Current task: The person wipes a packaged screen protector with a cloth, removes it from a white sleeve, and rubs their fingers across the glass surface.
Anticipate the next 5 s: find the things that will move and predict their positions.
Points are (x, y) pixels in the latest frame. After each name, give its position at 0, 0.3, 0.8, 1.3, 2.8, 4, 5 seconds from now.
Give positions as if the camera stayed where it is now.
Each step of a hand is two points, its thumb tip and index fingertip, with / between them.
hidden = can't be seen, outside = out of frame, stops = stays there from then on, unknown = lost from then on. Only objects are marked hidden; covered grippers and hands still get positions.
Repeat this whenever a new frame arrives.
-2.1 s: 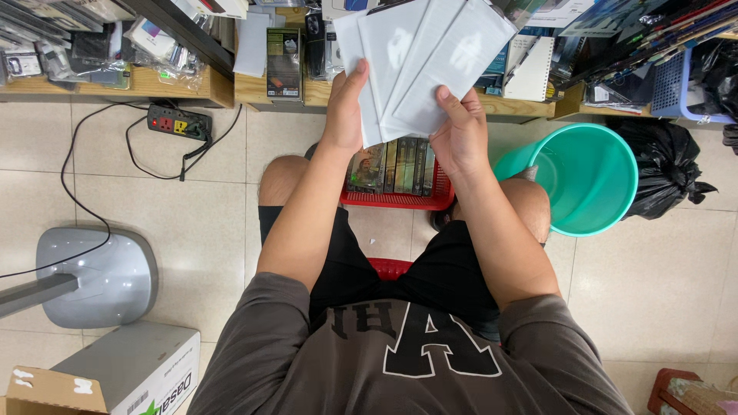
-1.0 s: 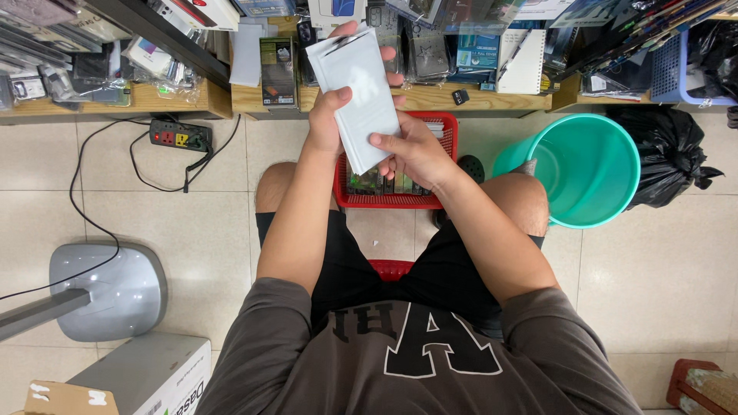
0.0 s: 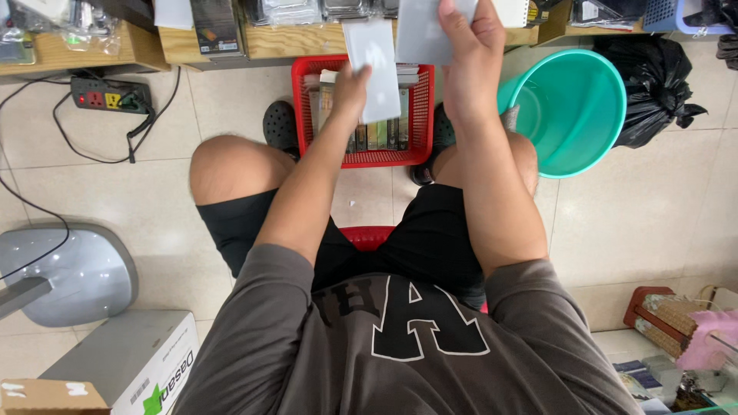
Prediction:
stack of white-sleeved screen protectors: (374, 69) (373, 121) (382, 120) (382, 120) hidden hidden hidden
white paper sleeve: (429, 21) outside outside (337, 11) (422, 147) (370, 160) (358, 141)
black glass screen protector: hidden hidden hidden hidden (475, 32) (393, 82) (367, 52)
left hand: (365, 70)/(363, 72) (369, 120)/(364, 121) (388, 19)/(392, 36) outside (419, 99)/(471, 116) (357, 34)/(429, 35) (314, 2)/outside
right hand: (447, 7)/(446, 6) outside outside (350, 119)/(353, 97) (558, 1)/outside (526, 33)/outside (414, 90)/(362, 54)

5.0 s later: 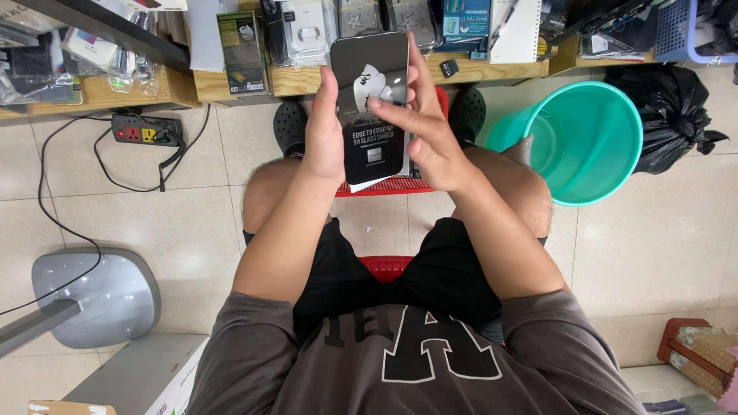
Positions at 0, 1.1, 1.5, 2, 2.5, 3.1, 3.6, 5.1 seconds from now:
white paper sleeve: (364, 186) (372, 202) (373, 203) (352, 194) (303, 156) (326, 191) (313, 182) (328, 190)
black glass screen protector: (372, 108) (394, 134) (397, 136) (371, 124) (324, 101) (343, 107) (320, 100) (349, 109)
left hand: (325, 69)/(385, 54) (371, 94)/(420, 73) (371, 93)/(417, 65) (336, 81)/(378, 45) (267, 61)/(315, 18) (293, 66)/(357, 42) (258, 56)/(338, 38) (302, 67)/(378, 65)
right hand: (414, 142)/(368, 109) (397, 155)/(396, 72) (397, 153)/(393, 70) (360, 199)/(339, 122) (348, 237)/(311, 187) (356, 193)/(331, 130) (354, 212)/(328, 156) (371, 188)/(346, 127)

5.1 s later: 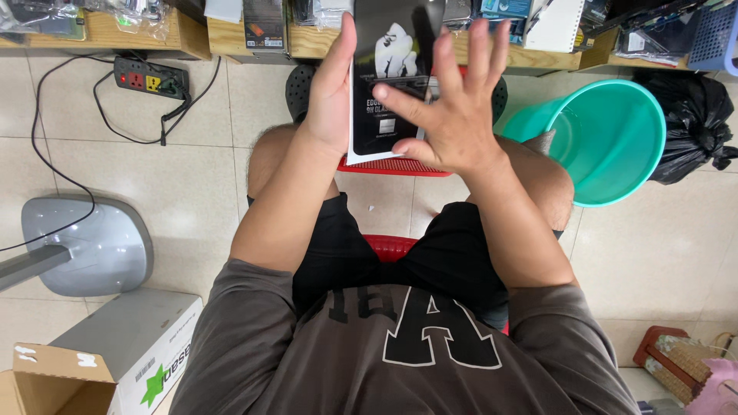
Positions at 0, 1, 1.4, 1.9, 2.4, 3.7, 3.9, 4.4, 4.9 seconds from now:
white paper sleeve: (357, 158) (378, 170) (379, 169) (338, 129) (357, 161) (406, 128) (413, 109) (439, 138) (424, 101)
black glass screen protector: (392, 71) (422, 98) (408, 86) (367, 59) (391, 76) (430, 89) (435, 82) (481, 73) (550, 51)
left hand: (349, 17)/(431, 25) (400, 47)/(459, 48) (387, 32)/(432, 33) (316, 3)/outside (348, 12)/(430, 19) (428, 48)/(452, 9) (428, 45)/(450, 10) (422, 63)/(444, 53) (415, 67)/(425, 62)
right hand: (397, 163)/(381, 93) (445, 105)/(461, 16) (396, 138)/(395, 50) (358, 194)/(333, 133) (417, 162)/(380, 102) (415, 87)/outside (424, 77)/outside (531, 34)/(511, 21) (614, 23)/(568, 6)

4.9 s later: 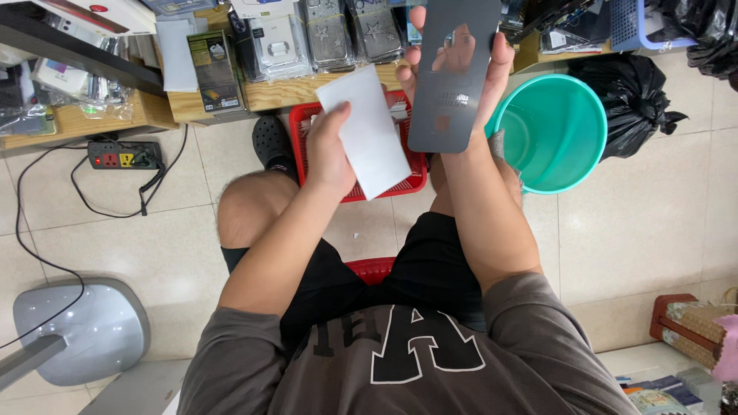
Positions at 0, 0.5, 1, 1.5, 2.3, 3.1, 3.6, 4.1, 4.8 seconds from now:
white paper sleeve: (366, 131) (346, 126) (350, 125) (354, 128) (335, 180) (318, 194) (310, 204) (310, 201) (309, 192)
black glass screen protector: (453, 71) (437, 87) (426, 99) (407, 92) (328, 104) (314, 114) (321, 127) (307, 120) (307, 107)
left hand: (349, 105)/(359, 98) (323, 85)/(341, 52) (321, 85)/(346, 57) (327, 83)/(351, 57) (281, 69)/(315, 23) (257, 70)/(311, 24) (267, 84)/(321, 37) (243, 73)/(307, 31) (246, 64)/(299, 23)
right hand: (497, 39)/(455, 33) (484, 50)/(445, 16) (465, 57)/(434, 10) (426, 63)/(413, 11) (388, 109)/(393, 67) (334, 196)/(306, 143) (327, 202)/(298, 145) (346, 179)/(312, 127) (320, 203)/(294, 148)

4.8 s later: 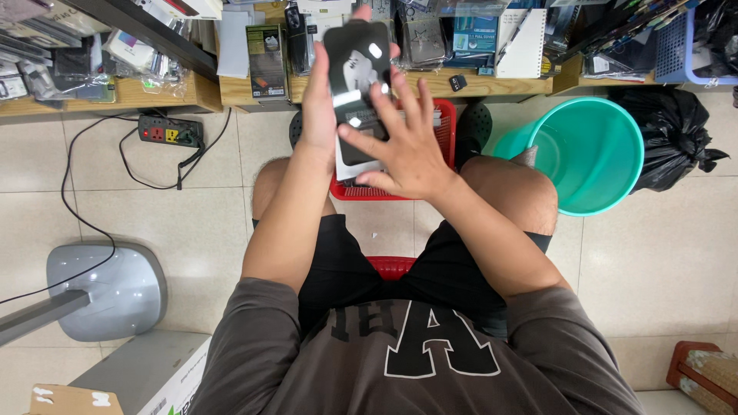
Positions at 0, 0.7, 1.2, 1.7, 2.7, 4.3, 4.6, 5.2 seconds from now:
white paper sleeve: (351, 171) (388, 155) (379, 117) (416, 124) (444, 156) (418, 125) (401, 95) (376, 140)
black glass screen protector: (361, 91) (384, 86) (407, 81) (509, 35) (468, 57) (399, 76) (387, 46) hidden
left hand: (316, 43)/(366, 13) (359, 46)/(392, 40) (362, 56)/(366, 21) (411, 113)/(412, 85) (434, 144)/(433, 134) (409, 93)/(404, 86) (391, 66)/(381, 69) (310, 54)/(309, 44)
right hand: (358, 185)/(343, 129) (433, 80)/(417, 87) (467, 64)/(408, 49) (557, 33)/(518, 2) (511, 44)/(473, 21) (453, 62)/(400, 77) (401, 97)/(396, 90) (392, 146)/(388, 141)

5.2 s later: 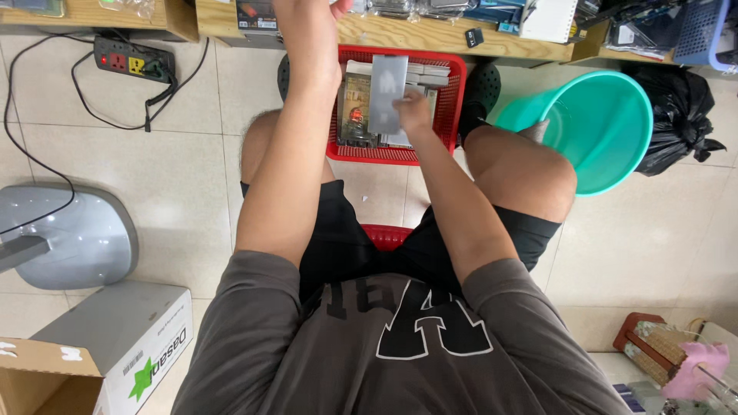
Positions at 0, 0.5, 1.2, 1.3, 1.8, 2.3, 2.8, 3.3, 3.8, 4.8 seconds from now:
white paper sleeve: (386, 95) (357, 101) stops
white paper sleeve: hidden hidden (414, 107) (412, 78) outside outside outside (405, 28) (475, 145) (445, 181)
black glass screen protector: hidden hidden hidden hidden hidden hidden outside outside (518, 66) (478, 88)
left hand: outside outside outside outside outside outside outside outside (463, 76)/(533, 106) (442, 52)/(509, 87)
right hand: (397, 101)/(393, 95) (370, 122)/(376, 114) (416, 113)/(417, 115) (414, 87)/(414, 86) (395, 74)/(409, 30) (395, 80)/outside (400, 68)/(414, 26) (403, 83)/(398, 69) (581, 75)/(509, 7) (564, 9)/outside

